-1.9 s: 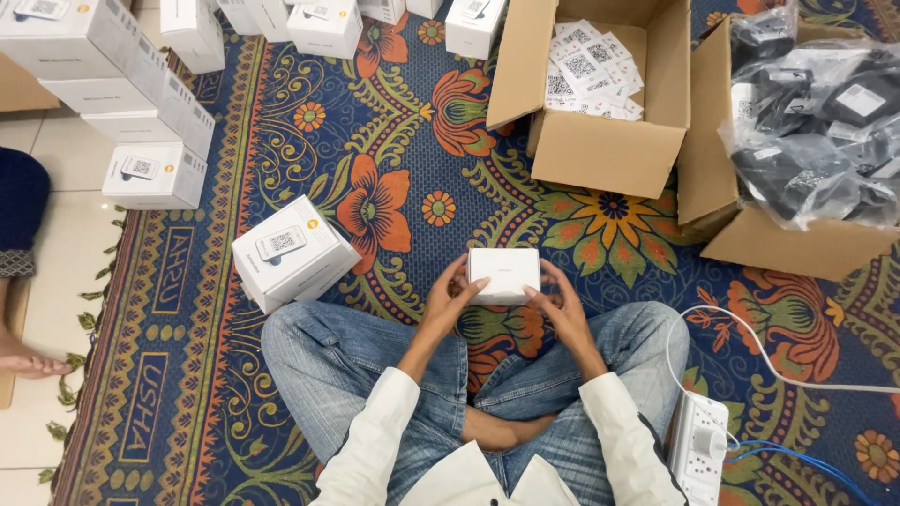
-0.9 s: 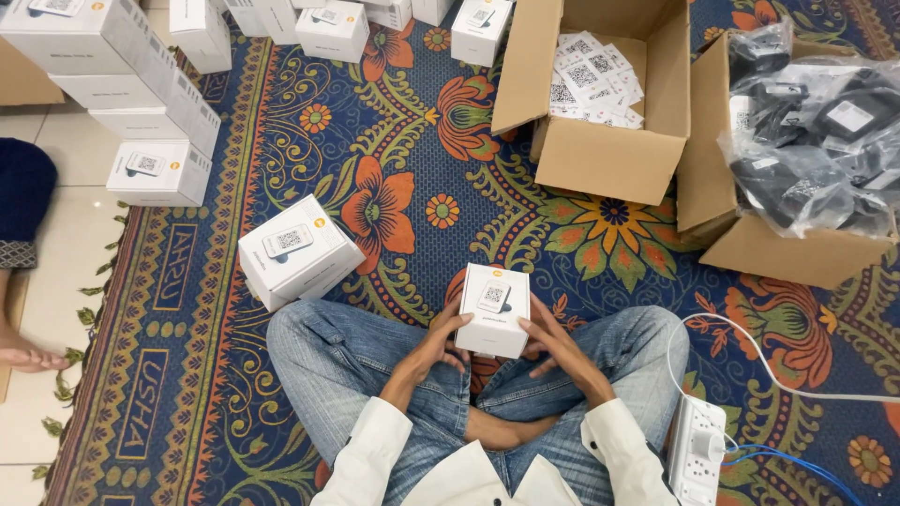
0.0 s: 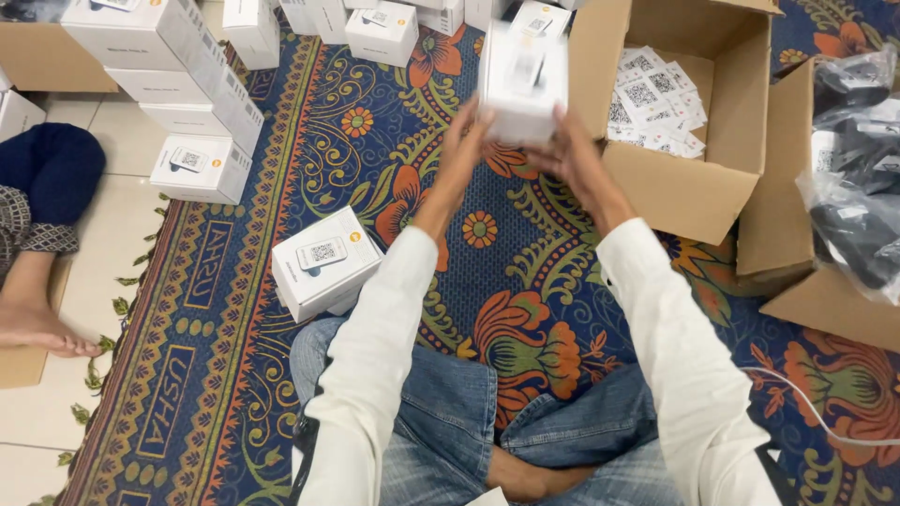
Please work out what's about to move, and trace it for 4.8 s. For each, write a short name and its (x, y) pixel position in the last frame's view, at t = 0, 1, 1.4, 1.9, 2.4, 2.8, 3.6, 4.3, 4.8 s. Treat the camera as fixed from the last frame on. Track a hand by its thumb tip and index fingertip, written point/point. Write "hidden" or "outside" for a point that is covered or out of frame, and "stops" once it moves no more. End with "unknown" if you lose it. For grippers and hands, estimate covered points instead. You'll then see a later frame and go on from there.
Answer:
white product box: (326, 260) (321, 248) (358, 249) (508, 302) (515, 327) (516, 337) (524, 328) (527, 316) (526, 313)
QR code card: hidden hidden hidden hidden hidden hidden (511, 317) (564, 303) (634, 87)
left hand: (489, 113)/(475, 94) (269, 247)/(228, 235) (334, 250)/(299, 233) (490, 315)/(491, 307) (507, 350)/(493, 336) (505, 365)/(482, 354) (518, 326)/(500, 273) (546, 347)/(566, 321) (540, 308)/(543, 275)
right hand: (561, 107)/(545, 107) (355, 242)/(370, 202) (378, 238)/(382, 215) (556, 296)/(574, 272) (559, 339)/(558, 326) (552, 365)/(548, 380) (553, 329)/(555, 290) (608, 355)/(595, 336) (608, 238)/(617, 204)

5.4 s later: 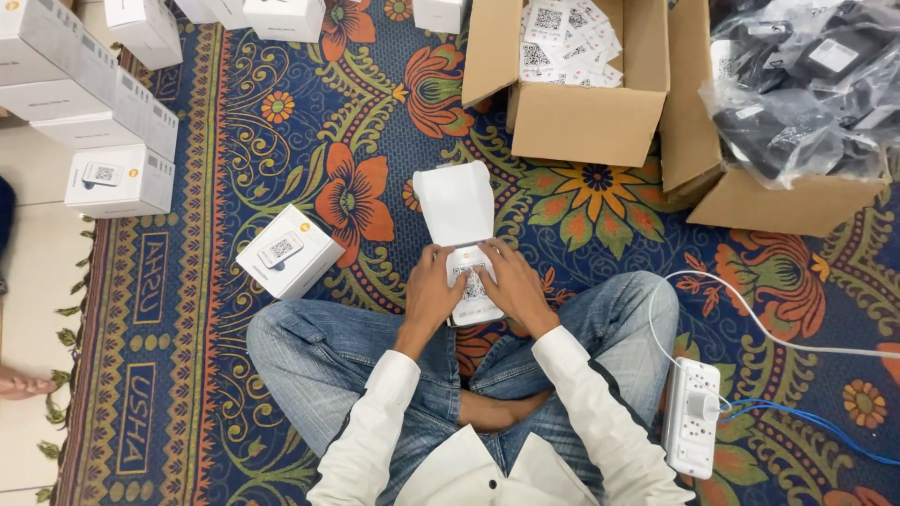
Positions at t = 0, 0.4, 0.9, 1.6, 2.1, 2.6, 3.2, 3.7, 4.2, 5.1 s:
white product box: (465, 274) (481, 285) (487, 276) (531, 263) stops
plastic-wrapped QR speaker device: (471, 282) (481, 299) (509, 270) outside outside outside outside (860, 242) outside outside
left hand: (465, 273)/(449, 249) (482, 285)/(464, 265) (482, 234)/(482, 226) (772, 223)/(791, 192) (857, 228)/(867, 198) (863, 238)/(883, 182) (642, 206)/(645, 165) (575, 205)/(580, 173) (578, 211)/(588, 183) (569, 213)/(578, 188)
right hand: (478, 269)/(483, 243) (486, 258)/(486, 248) (496, 319)/(527, 252) outside outside outside (852, 192)/outside (799, 253)/outside outside outside

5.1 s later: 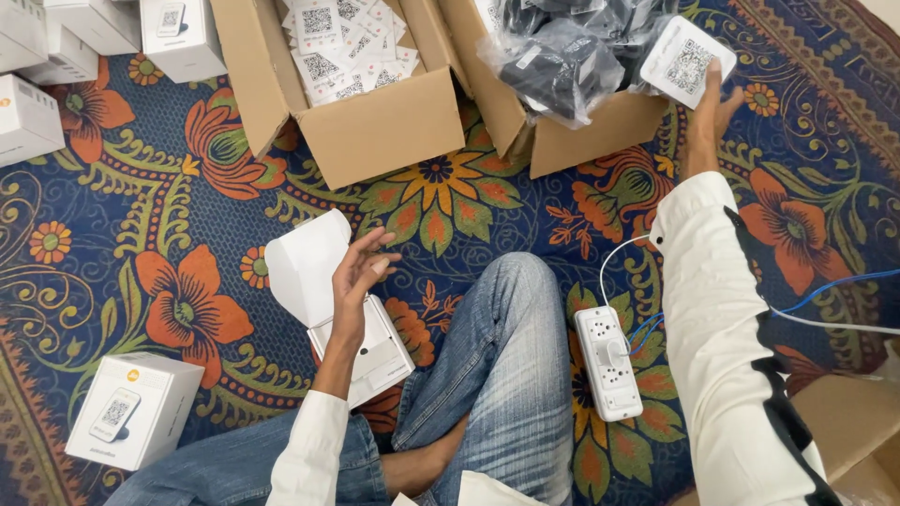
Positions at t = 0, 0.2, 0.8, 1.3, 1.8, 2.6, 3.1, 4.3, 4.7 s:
white product box: (357, 337) (357, 337) (357, 337) (357, 337) (346, 345) (312, 356) (330, 341) (338, 361) (340, 357)
plastic-wrapped QR speaker device: (686, 63) (682, 67) (692, 67) (677, 81) (677, 81) hidden hidden hidden hidden
left hand: (379, 263)/(381, 229) (345, 276)/(343, 244) (314, 298)/(312, 270) (326, 297)/(321, 270) (294, 318)/(287, 304) (312, 353)/(264, 325) (279, 359)/(273, 331) (339, 387)/(326, 375) (343, 385)/(327, 373)
right hand: (713, 64)/(742, 85) (714, 72)/(736, 70) (650, 93)/(655, 36) (599, 119)/(604, 90) (338, 280)/(350, 242) (356, 331)/(323, 292) (381, 304)/(376, 279) (384, 360)/(387, 327) (387, 363)/(390, 317)

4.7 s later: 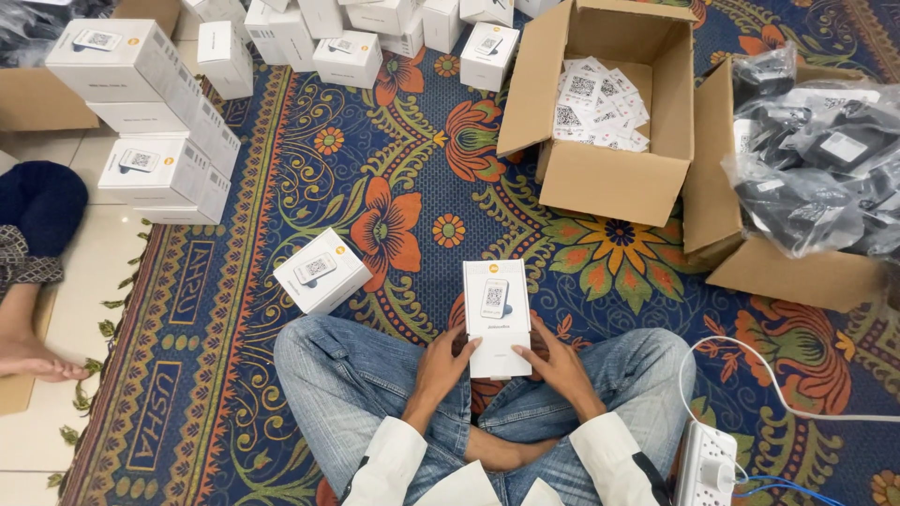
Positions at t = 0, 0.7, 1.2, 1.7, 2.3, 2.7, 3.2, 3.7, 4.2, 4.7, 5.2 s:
white product box: (496, 315) (496, 306) (500, 333) (496, 336) (504, 21) stops
white product box: (322, 271) (322, 271) (322, 271) (322, 271) (322, 271) (322, 271) (318, 252) (449, 247) (508, 279) (498, 281) (495, 289)
left hand: (478, 340)/(463, 326) (483, 352)/(475, 280) (479, 314)/(471, 284) (466, 316)/(460, 311) (491, 123)/(472, 77) (397, 222)/(379, 187) (295, 241)/(265, 246) (428, 265)/(405, 239) (485, 306)/(465, 271) (469, 306)/(466, 311) (475, 314)/(461, 310)
right hand: (519, 346)/(534, 314) (509, 357)/(512, 279) (532, 314)/(536, 291) (517, 325)/(524, 300) (496, 133)/(502, 83) (414, 236)/(411, 192) (339, 257)/(350, 236) (478, 248)/(487, 242) (530, 307)/(535, 293) (530, 303)/(530, 290) (526, 308)/(527, 295)

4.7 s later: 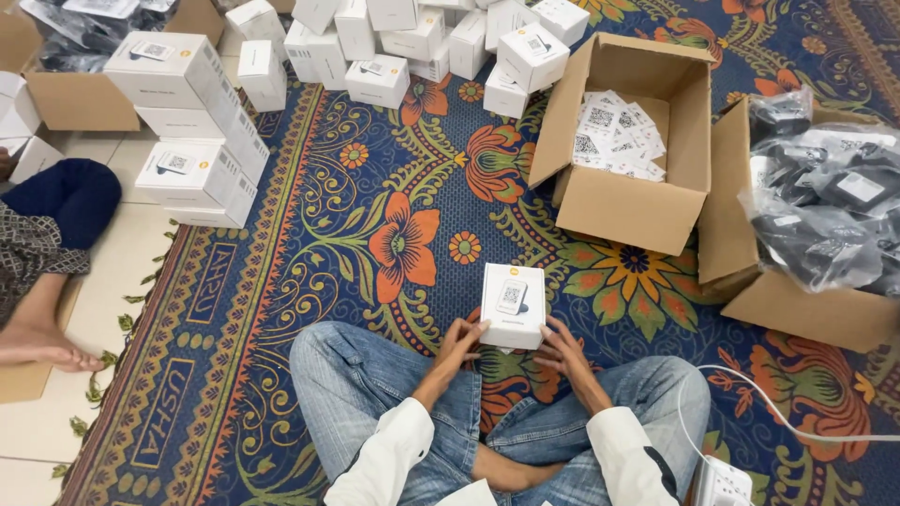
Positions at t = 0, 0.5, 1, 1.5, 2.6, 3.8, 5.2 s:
white product box: (513, 305) (510, 312) (505, 322) (516, 334) (528, 315) (536, 341) (512, 341)
QR code card: hidden hidden hidden (512, 352) (663, 133) (606, 115) (606, 115)
plastic-wrapped QR speaker device: hidden hidden hidden hidden (527, 330) (579, 309) (809, 104)
left hand: (484, 328)/(479, 334) (490, 337)/(475, 332) (478, 333)/(472, 326) (464, 328)/(488, 365) (506, 357)/(508, 321) (541, 276)/(545, 271) (473, 287)/(461, 259)
right hand: (546, 329)/(546, 315) (542, 333)/(543, 320) (539, 332)/(537, 325) (582, 333)/(556, 353) (653, 206)/(660, 167) (568, 357)/(600, 299) (563, 302)/(568, 283)

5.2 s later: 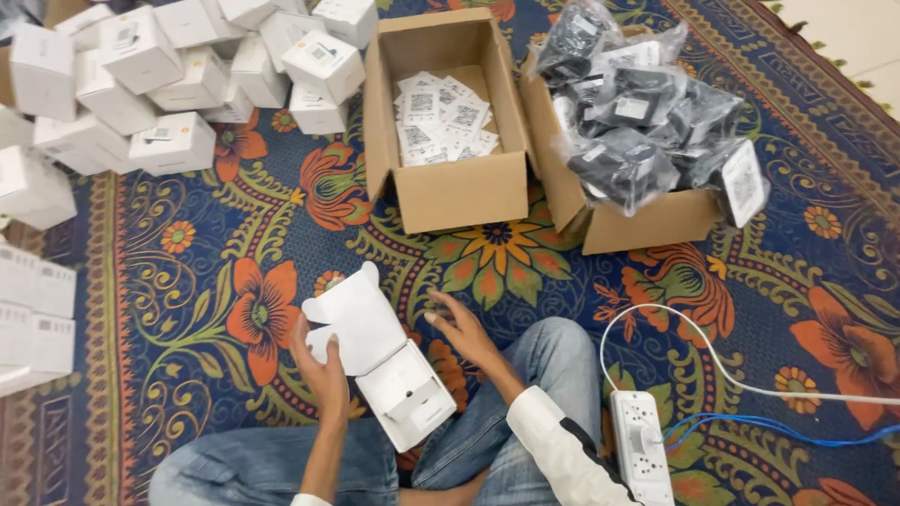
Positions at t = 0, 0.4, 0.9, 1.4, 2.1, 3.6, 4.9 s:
white product box: (394, 377) (403, 360) (404, 364) (404, 374) (403, 355) (389, 344) (383, 355)
left hand: (335, 339)/(312, 315) (362, 337)/(349, 318) (385, 375)/(353, 337) (391, 405)/(362, 353) (387, 365)/(373, 344) (354, 337)/(355, 317) (341, 380)/(361, 374)
right hand: (431, 317)/(433, 293) (402, 319)/(407, 288) (422, 347)/(408, 318) (432, 383)/(422, 331) (419, 356)/(425, 322) (415, 318)/(412, 300) (413, 347)/(420, 336)

